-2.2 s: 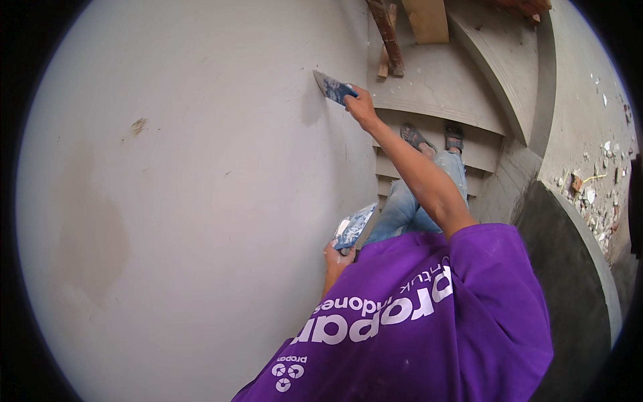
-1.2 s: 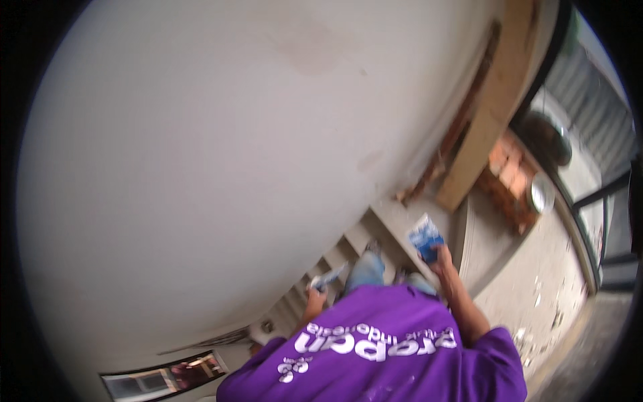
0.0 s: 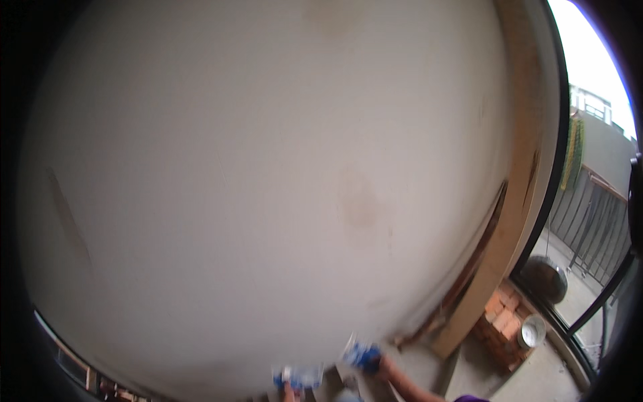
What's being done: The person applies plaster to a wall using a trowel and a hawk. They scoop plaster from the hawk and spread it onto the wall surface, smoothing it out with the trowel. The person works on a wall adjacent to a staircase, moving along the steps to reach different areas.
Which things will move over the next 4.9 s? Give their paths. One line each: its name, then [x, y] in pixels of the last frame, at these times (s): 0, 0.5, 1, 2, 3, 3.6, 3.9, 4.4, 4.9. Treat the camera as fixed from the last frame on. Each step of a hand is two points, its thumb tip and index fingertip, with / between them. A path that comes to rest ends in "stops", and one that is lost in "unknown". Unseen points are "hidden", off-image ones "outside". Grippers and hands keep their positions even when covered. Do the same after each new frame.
small blue plaster scraper: [361, 356] [360, 330] [340, 340] [347, 336] [373, 83] outside [320, 64] outside [327, 56]
wide blue plaster blade with red-handled putty knife: [298, 377] [309, 319] [322, 325] [319, 325] [165, 217] [89, 191] [96, 186] [101, 185] [96, 188]
left hand: [288, 377]/[291, 376] [302, 337]/[308, 335] [315, 344]/[318, 338] [309, 337]/[313, 334] [169, 246]/[165, 238] [106, 187]/[111, 183] stops
right hand: [372, 355]/[359, 346] [370, 335]/[369, 329] [354, 352]/[336, 332] [376, 342]/[353, 331] [390, 99]/[384, 81] [342, 12]/outside [337, 77]/[316, 60] outside [348, 44]/[326, 40]

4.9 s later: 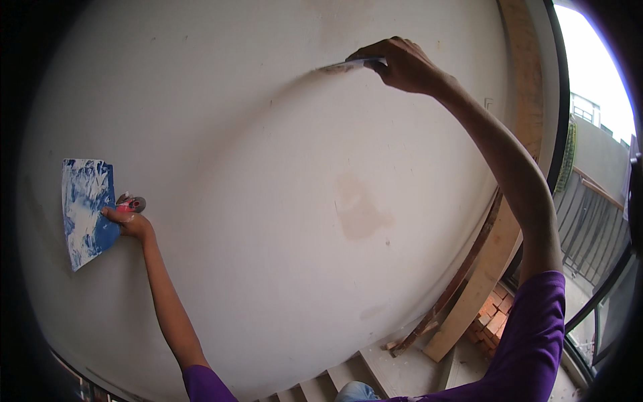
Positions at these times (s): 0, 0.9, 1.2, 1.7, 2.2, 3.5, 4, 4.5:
small blue plaster scraper: [352, 64] outside [320, 45] [368, 3] [326, 14] [356, 2] [373, 7] [389, 12]
right hand: [376, 53]/[352, 46] [374, 2]/outside [349, 59]/[332, 41] outside [356, 16]/[338, 7] [367, 15]/outside outside [416, 11]/[397, 6]

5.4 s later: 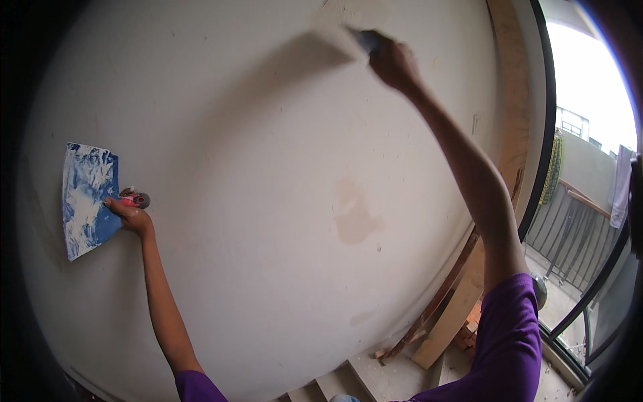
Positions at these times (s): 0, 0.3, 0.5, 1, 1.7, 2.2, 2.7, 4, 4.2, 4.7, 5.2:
small blue plaster scraper: [364, 40] [397, 15] [373, 12] [306, 41] [386, 43] [376, 15] [341, 320] [397, 351] [397, 350] [389, 354] [390, 358]
wide blue plaster blade with red-handled putty knife: [92, 198] [93, 198] [91, 197] [91, 198] [91, 202] [89, 203] [108, 194] [334, 377] [334, 384] [335, 384] [337, 388]
left hand: [108, 200]/[113, 191] [107, 201]/[118, 190] [107, 201]/[116, 192] [106, 200]/[111, 193] [107, 201]/[112, 195] [106, 200]/[110, 194] [141, 189]/[141, 181] [322, 383]/[327, 385] [319, 386]/[320, 381] [312, 387]/[323, 381] [317, 393]/[326, 389]
right hand: [379, 54]/[364, 35] [396, 14]/[402, 17] [377, 7]/outside [328, 36]/[319, 27] [412, 40]/[398, 35] [389, 11]/[386, 3] [357, 312]/[345, 312] [408, 355]/[404, 353] [408, 353]/[405, 353] [403, 355]/[398, 354] [403, 358]/[394, 358]

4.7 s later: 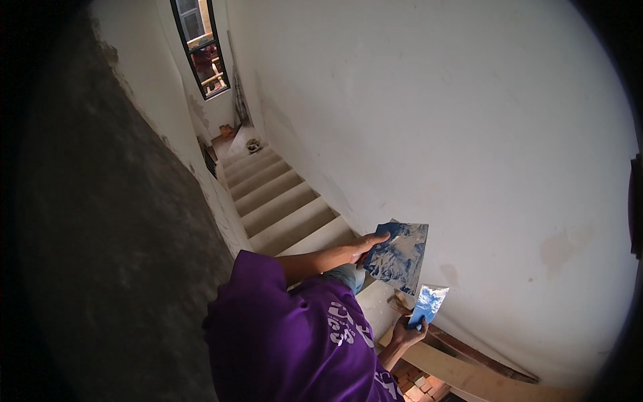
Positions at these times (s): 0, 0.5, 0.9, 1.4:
small blue plaster scraper: [427, 306] [424, 307] [441, 294] [424, 311]
wide blue plaster blade with red-handled putty knife: [396, 256] [394, 260] [388, 264] [415, 283]
left hand: [391, 234]/[394, 244] [387, 241]/[388, 249] [383, 248]/[385, 263] [423, 262]/[421, 270]
right hand: [426, 320]/[425, 314] [424, 321]/[423, 312] [426, 314]/[434, 304] [411, 319]/[429, 310]

